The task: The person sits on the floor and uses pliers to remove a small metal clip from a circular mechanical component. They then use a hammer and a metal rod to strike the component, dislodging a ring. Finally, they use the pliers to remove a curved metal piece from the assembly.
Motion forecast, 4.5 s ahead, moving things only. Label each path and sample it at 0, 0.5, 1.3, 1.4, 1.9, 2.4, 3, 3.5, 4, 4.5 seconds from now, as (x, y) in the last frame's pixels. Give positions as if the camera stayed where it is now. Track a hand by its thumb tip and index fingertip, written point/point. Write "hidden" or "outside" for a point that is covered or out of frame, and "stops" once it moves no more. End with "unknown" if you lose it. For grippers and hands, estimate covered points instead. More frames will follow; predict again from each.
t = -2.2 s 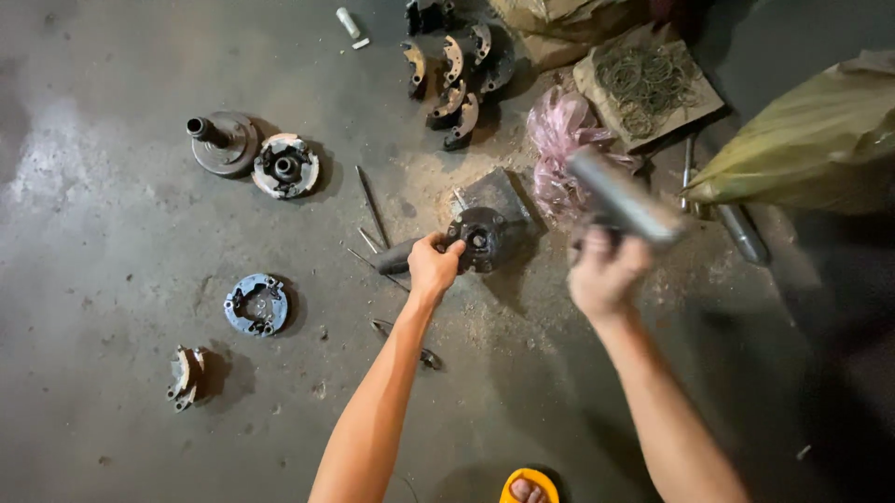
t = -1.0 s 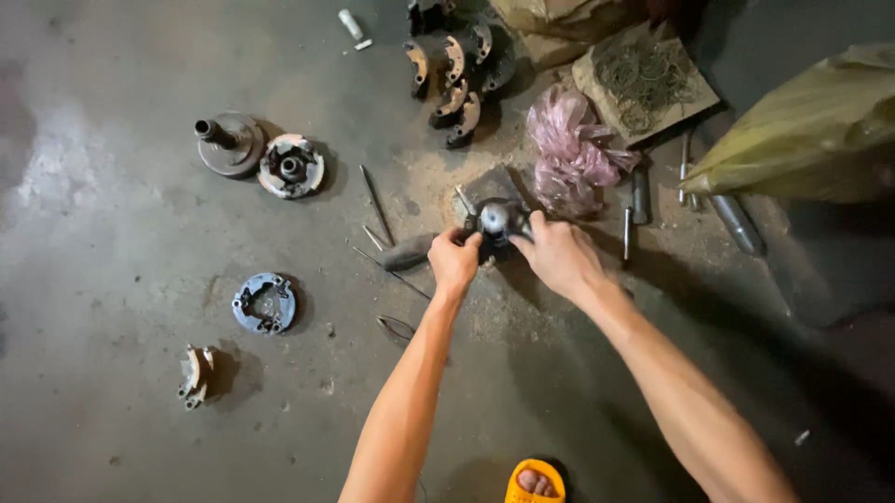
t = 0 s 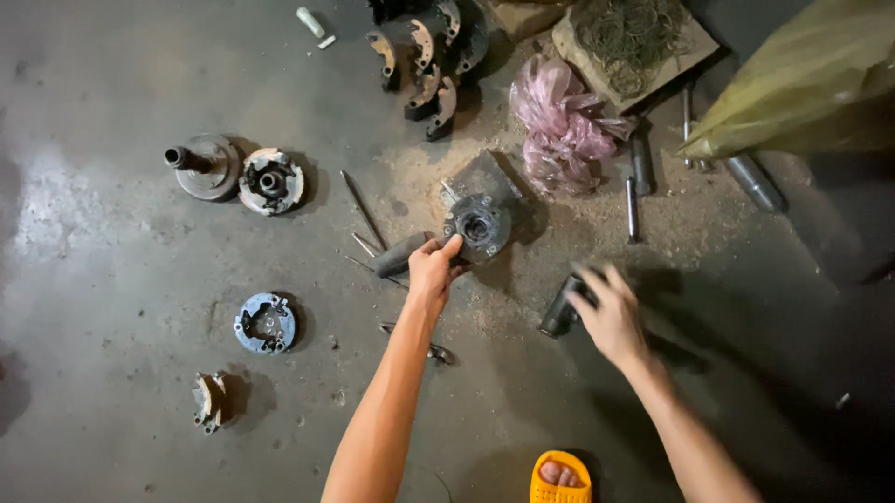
black-handled hammer: (576, 312) (573, 322) (573, 322) (573, 322) (573, 322) (573, 322) (573, 322) (573, 322) (579, 285) (534, 181)
round clutch plate with hub: (477, 228) (461, 266) (428, 261) (427, 261) (427, 267) (423, 258) (444, 276) (462, 207) (466, 206) (470, 204)
left hand: (459, 236)/(456, 241) (444, 275)/(442, 274) (407, 284)/(408, 287) (407, 283)/(408, 286) (410, 286)/(411, 287) (404, 282)/(404, 283) (396, 270)/(410, 279) (440, 215)/(432, 215) (448, 211)/(442, 217) (454, 211)/(444, 211)
right hand: (565, 293)/(574, 271) (493, 225)/(491, 234) (475, 288)/(472, 287) (467, 292)/(469, 287) (463, 294)/(466, 287) (462, 304)/(463, 287) (463, 304)/(464, 290) (504, 197)/(493, 168) (578, 306)/(578, 280) (503, 197)/(525, 204)

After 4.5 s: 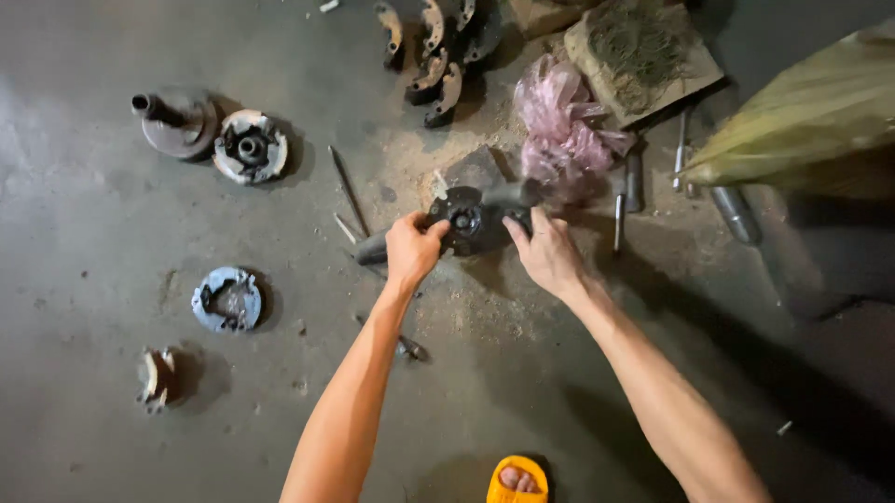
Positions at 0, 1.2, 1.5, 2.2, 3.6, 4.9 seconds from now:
black-handled hammer: (531, 210) (522, 175) (505, 198) (589, 300) stops
round clutch plate with hub: (461, 221) (462, 215) (467, 218) (436, 244) (377, 372) (377, 372)
curved clutch shoe: (155, 376) (155, 376) (155, 376) (155, 376) (155, 376) (254, 434)
left hand: (445, 226)/(436, 226) (446, 225)/(437, 228) (449, 224)/(441, 228) (423, 248)/(423, 258) (244, 424)/(251, 429) (290, 414)/(271, 386)
right hand: (498, 219)/(518, 227) (513, 194)/(510, 161) (485, 213)/(504, 208) (477, 226)/(459, 211) (416, 384)/(411, 382) (303, 390)/(307, 390)

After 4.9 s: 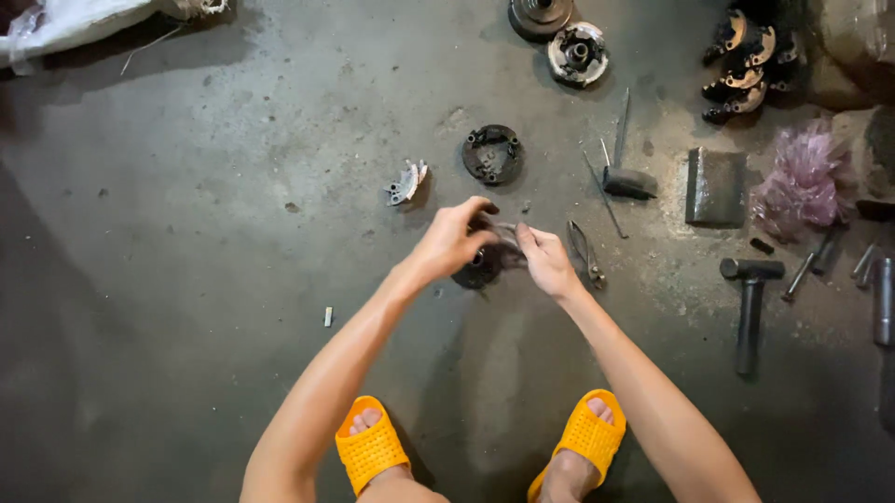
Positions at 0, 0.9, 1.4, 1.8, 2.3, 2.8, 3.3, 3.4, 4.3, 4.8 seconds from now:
round clutch plate with hub: (477, 264) (479, 248) (477, 234) (477, 234) (465, 234) (472, 240) (462, 244) stops
curved clutch shoe: (501, 235) (506, 258) (484, 288) (484, 288) (484, 288) (484, 288) (484, 288) (484, 288) (437, 228) (438, 222)
curved clutch shoe: (407, 183) (407, 183) (431, 190) (512, 235) (499, 240) (487, 277) (467, 284) stops
curved clutch shoe: hidden hidden hidden (412, 182) (412, 182) (412, 182) (478, 212) (518, 242) (496, 248) (502, 244)
left hand: (494, 242)/(495, 209) (482, 269)/(475, 258) (435, 213)/(414, 194) (520, 250)/(509, 218) (469, 257)/(454, 238) (468, 262)/(468, 236) (488, 231)/(483, 202) (516, 274)/(514, 246) (423, 234)/(423, 213) (433, 230)/(424, 207)
right hand: (516, 229)/(498, 234) (505, 277)/(503, 247) (508, 285)/(509, 263) (531, 224)/(510, 245) (489, 250)/(494, 226) (483, 292)/(483, 265) (515, 245)/(493, 253) (535, 237)/(514, 241) (490, 260)/(489, 234) (505, 219)/(507, 205)

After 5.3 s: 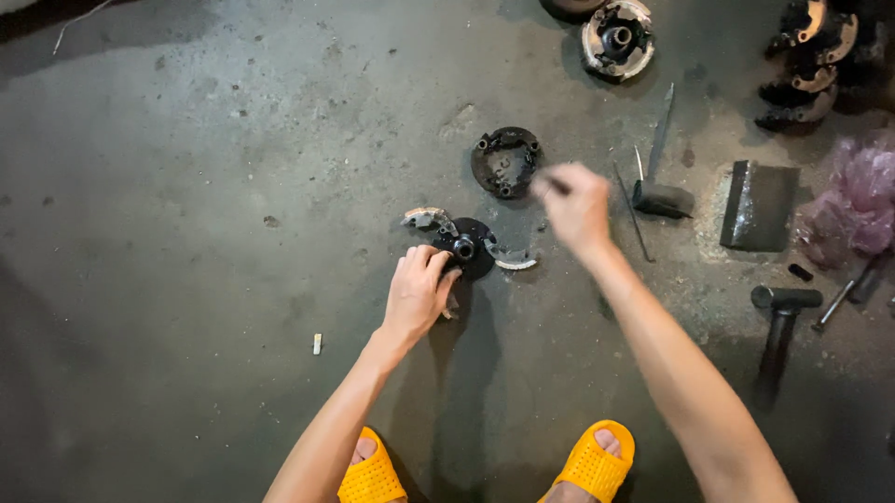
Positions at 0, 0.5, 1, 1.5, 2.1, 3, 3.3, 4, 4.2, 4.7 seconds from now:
curved clutch shoe: (427, 218) (427, 218) (436, 226) (423, 224) (420, 227) (446, 226) stops
curved clutch shoe: (447, 300) (446, 301) (446, 302) (446, 302) (446, 302) (453, 305) (468, 307) stops
curved clutch shoe: (513, 260) (499, 264) (530, 268) stops
metal pliers: (609, 283) (609, 283) (609, 283) (609, 283) (609, 283) (609, 283) (609, 283) (609, 283) (606, 279) (634, 289)
left hand: (460, 272)/(450, 256) (467, 268)/(462, 253) (445, 245)/(440, 232) (425, 242)/(414, 217) (423, 246)/(410, 219) (438, 297)/(431, 280) (427, 300)/(419, 282) (499, 173)/(496, 169) (497, 171)/(492, 166) (493, 156)/(488, 159)
right hand: (532, 184)/(533, 179) (492, 270)/(488, 258) (508, 206)/(511, 190) (448, 234)/(452, 225) (450, 237)/(447, 221) (456, 278)/(456, 269) (460, 272)/(462, 273) (547, 264)/(545, 257) (619, 274)/(621, 268) (624, 294)/(644, 287)

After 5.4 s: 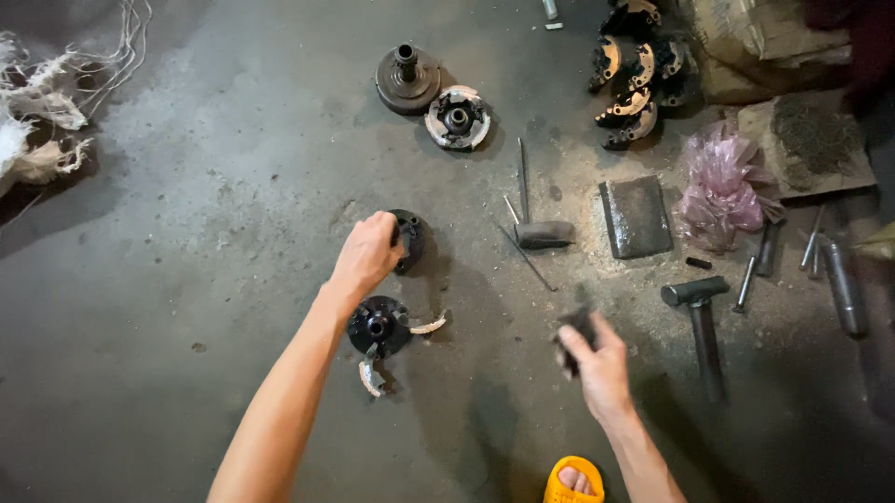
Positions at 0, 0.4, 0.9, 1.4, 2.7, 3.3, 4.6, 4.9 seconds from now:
curved clutch shoe: (349, 294) (349, 294) (349, 294) (349, 294) (349, 294) (349, 294) (330, 273) (333, 279)
metal pliers: (576, 333) (445, 272) (401, 295) (415, 294) (444, 282) (447, 291) (420, 305) (408, 301)
small dark spring: hidden (367, 267) (370, 289) (383, 290) (419, 298) (388, 283) hidden hidden
left hand: (399, 245)/(388, 237) (374, 270)/(372, 262) (375, 288)/(370, 290) (390, 288)/(384, 290) (409, 296)/(410, 305) (396, 284)/(386, 283) (354, 273)/(357, 278) (367, 293)/(362, 278)
right hand: (563, 334)/(563, 315) (444, 281)/(438, 289) (388, 308)/(416, 325) (411, 300)/(427, 323) (422, 298)/(430, 301) (433, 296)/(436, 312) (410, 297)/(411, 307) (393, 285)/(405, 297)

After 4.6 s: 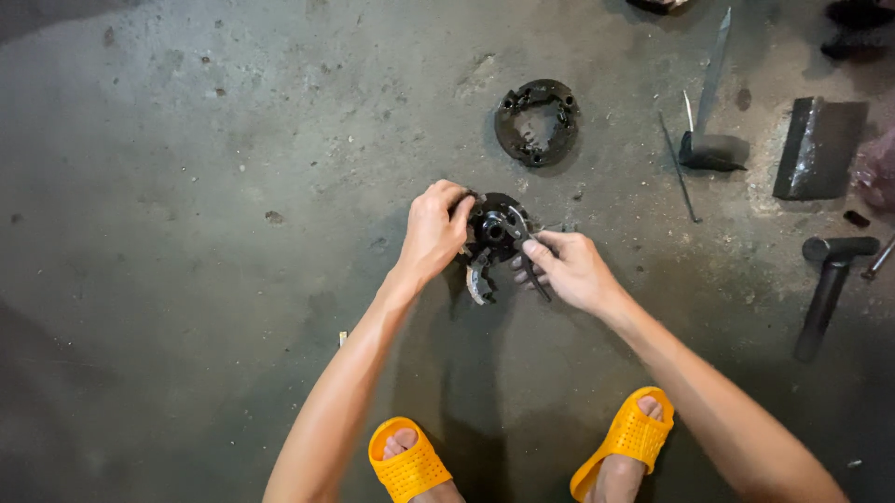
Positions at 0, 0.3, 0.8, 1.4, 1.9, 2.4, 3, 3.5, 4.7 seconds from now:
curved clutch shoe: (466, 201) (464, 208) (463, 211) hidden hidden (458, 239) (458, 239) (458, 239) (482, 202)
metal pliers: (526, 246) (518, 240) (514, 236) (536, 218) (562, 225) (569, 227) (569, 227) (561, 228) (532, 248)
small dark spring: hidden hidden hidden (481, 201) (534, 248) (546, 261) (541, 259) (541, 260) hidden
left hand: (470, 198)/(468, 203) (480, 225)/(475, 205) (481, 227)/(480, 205) (489, 205)/(484, 199) (526, 250)/(523, 258) (543, 263)/(548, 258) (530, 264)/(526, 274) (541, 267)/(535, 248) (487, 205)/(475, 207)
right hand: (532, 240)/(522, 248) (524, 225)/(521, 237) (518, 222)/(514, 237) (545, 214)/(534, 222) (546, 251)/(559, 270) (555, 258)/(574, 281) (558, 258)/(572, 281) (545, 248)/(556, 268) (543, 238)/(531, 240)

